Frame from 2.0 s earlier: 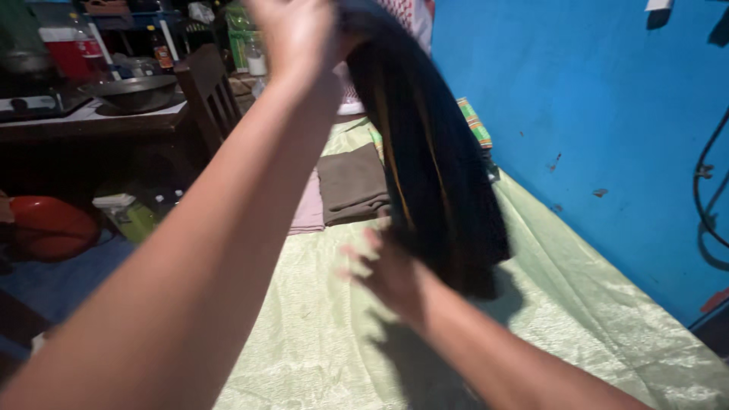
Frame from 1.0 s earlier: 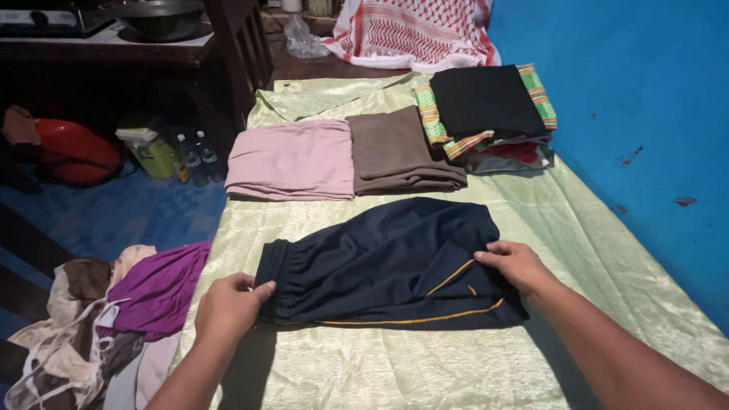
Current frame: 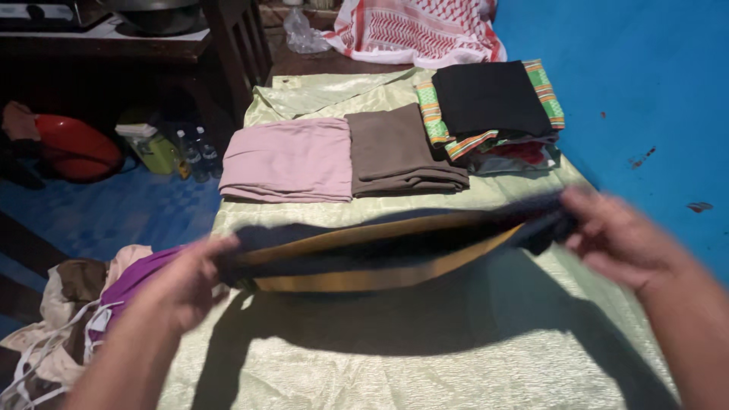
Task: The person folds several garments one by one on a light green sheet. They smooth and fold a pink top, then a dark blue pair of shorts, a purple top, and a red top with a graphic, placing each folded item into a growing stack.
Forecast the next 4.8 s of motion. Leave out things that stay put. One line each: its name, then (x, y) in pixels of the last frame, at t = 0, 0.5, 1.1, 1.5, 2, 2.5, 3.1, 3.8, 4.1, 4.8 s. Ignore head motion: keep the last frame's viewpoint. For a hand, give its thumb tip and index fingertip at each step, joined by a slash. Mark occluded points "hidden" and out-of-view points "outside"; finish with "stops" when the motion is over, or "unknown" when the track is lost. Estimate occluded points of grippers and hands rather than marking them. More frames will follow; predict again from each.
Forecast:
navy shorts with yellow piping: (393, 251) (402, 175) (399, 295) (399, 295) (399, 295) (402, 304) (417, 195) (412, 306) (414, 304) (417, 313)
left hand: (238, 242)/(241, 243) (237, 111)/(254, 120) (259, 307)/(247, 275) (365, 294)/(361, 261) (340, 291)/(332, 258) (283, 289)/(280, 273) (272, 225)/(284, 201) (300, 307)/(268, 290) (295, 304)/(269, 288) (279, 300)/(262, 287)
right hand: (576, 198)/(566, 203) (571, 72)/(583, 83) (550, 302)/(553, 307) (397, 291)/(395, 262) (465, 240)/(474, 218) (455, 255)/(452, 249) (556, 218)/(541, 195) (524, 310)/(542, 301) (532, 310)/(540, 301) (560, 333)/(556, 325)

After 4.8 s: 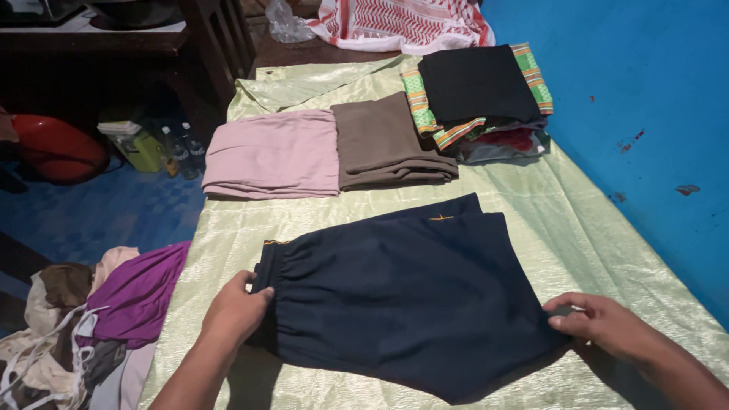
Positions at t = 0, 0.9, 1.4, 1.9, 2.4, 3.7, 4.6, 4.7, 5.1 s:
navy shorts with yellow piping: (408, 301) (395, 286) (395, 292) (395, 292) (406, 293) (365, 292) (330, 295) (330, 304) (321, 304)
left hand: (268, 290)/(252, 277) (265, 238)/(240, 213) (340, 276)/(335, 244) (340, 281)/(337, 249) (342, 282)/(341, 252) (356, 260)/(374, 273) (276, 262)/(267, 222) (256, 279)/(241, 240) (309, 291)/(304, 253)
right hand: (553, 319)/(549, 310) (468, 187)/(472, 174) (415, 247)/(418, 218) (545, 285)/(548, 297) (541, 300)/(541, 305) (395, 330)/(384, 290) (413, 321)/(398, 312) (412, 324)/(399, 316) (357, 329)/(346, 294)

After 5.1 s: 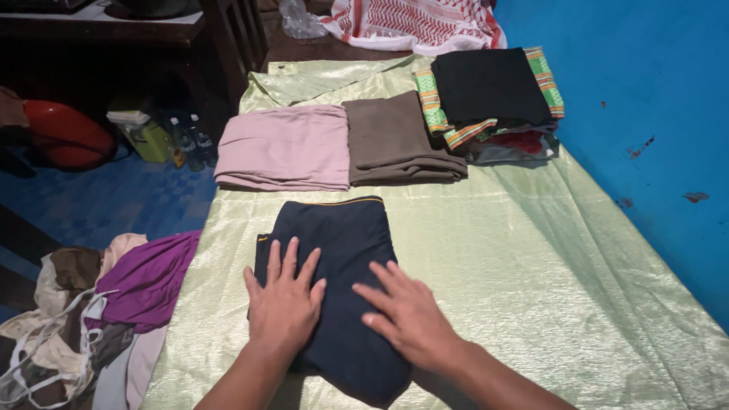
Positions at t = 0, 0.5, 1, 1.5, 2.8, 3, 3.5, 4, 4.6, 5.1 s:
navy shorts with yellow piping: (336, 294) (336, 294) (333, 292) (389, 242) (420, 248) (457, 257) (596, 169) (595, 215) (451, 226) (407, 246)
left hand: (324, 282)/(318, 244) (296, 277)/(254, 239) (379, 254)/(360, 253) (329, 221)/(352, 222) (408, 213)/(427, 218) (419, 233)/(430, 224) (552, 184)/(544, 171) (471, 275)/(478, 270) (388, 207)/(404, 225) (359, 211)/(369, 196)
right hand: (371, 320)/(360, 286) (381, 311)/(379, 272) (368, 278)/(361, 267) (378, 228)/(368, 194) (467, 240)/(422, 248) (514, 226)/(479, 233) (656, 140)/(637, 142) (543, 198)/(565, 177) (437, 254)/(423, 228) (444, 247)/(467, 224)

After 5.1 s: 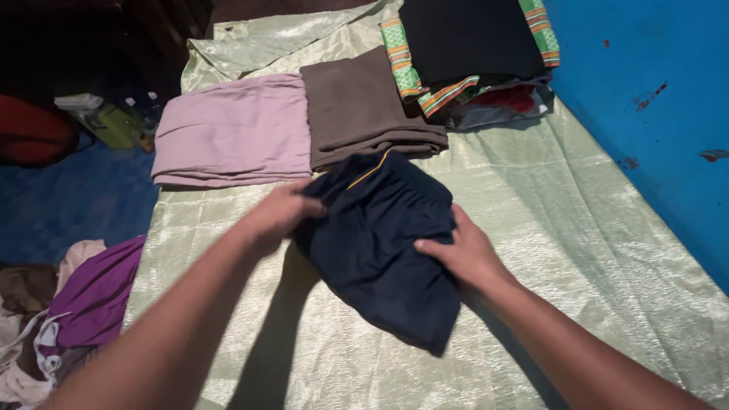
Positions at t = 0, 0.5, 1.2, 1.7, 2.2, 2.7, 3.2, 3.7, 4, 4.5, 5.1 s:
navy shorts with yellow piping: (382, 245) (349, 98) (347, 109) stops
purple top: (96, 294) (96, 294) (96, 294) (96, 294) (96, 294) (96, 294) (96, 294) (102, 286) (90, 281) outside outside
left hand: (322, 210)/(335, 189) (298, 23)/(301, 22) (340, 223)/(326, 188) (281, 324)/(261, 285) (177, 327)/(182, 297) (143, 348)/(144, 336) (128, 337)/(142, 323) (127, 318)/(137, 316) (119, 311)/(123, 307) outside outside
right hand: (425, 242)/(452, 210) (385, 112)/(412, 84) (350, 244)/(345, 212) (325, 300)/(324, 257) (245, 332)/(242, 287) (217, 314)/(213, 280) (215, 310)/(209, 278) (211, 311)/(203, 278) (210, 307)/(203, 275) (208, 308)/(199, 276) (130, 270)/(149, 193)

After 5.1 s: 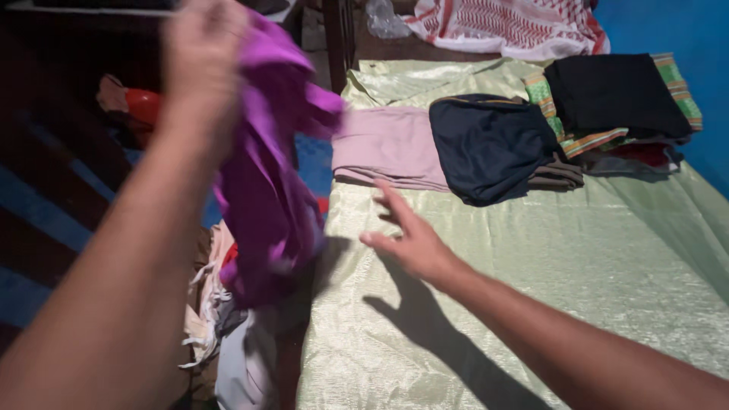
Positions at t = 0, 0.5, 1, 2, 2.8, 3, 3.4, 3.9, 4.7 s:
purple top: (271, 165) (406, 256) (533, 216) (524, 304) (563, 281) (552, 306) (615, 302) outside (596, 308)
left hand: (248, 25)/(252, 36) (438, 230)/(419, 193) (423, 191)/(430, 190) (577, 239)/(565, 248) (485, 248)/(494, 246) (582, 252)/(583, 252) outside outside/(728, 271) (509, 232)/(530, 241)
right hand: (367, 239)/(379, 185) (475, 159)/(458, 150) outside (586, 254)/(579, 242) (714, 201)/(704, 197) (637, 250)/(613, 255) (622, 254)/(593, 260) (631, 252)/(599, 255) (682, 216)/(644, 223)

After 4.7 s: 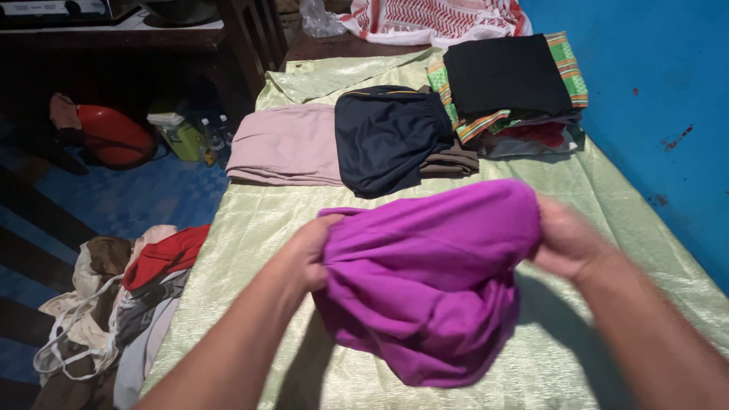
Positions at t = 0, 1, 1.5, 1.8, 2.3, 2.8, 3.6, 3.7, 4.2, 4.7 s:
purple top: (424, 279) (475, 249) (412, 226) (396, 208) (397, 259) (373, 229) (424, 224) (426, 250) (429, 280) (425, 300)
left hand: (354, 213)/(379, 220) (547, 141)/(553, 147) (365, 147)/(375, 145) (250, 146)/(291, 144) (331, 231)/(353, 233) (294, 167)/(318, 164) (274, 181)/(281, 194) (280, 226)/(285, 237) (257, 297)/(274, 285) (325, 237)/(324, 241)
right hand: (515, 186)/(489, 196) (411, 213)/(395, 213) (483, 177)/(453, 176) (612, 149)/(590, 138) (564, 265)/(567, 246) (532, 235)/(527, 227) (667, 220)/(644, 208) (645, 272)/(623, 255) (610, 344)/(592, 328) (527, 256)/(525, 233)

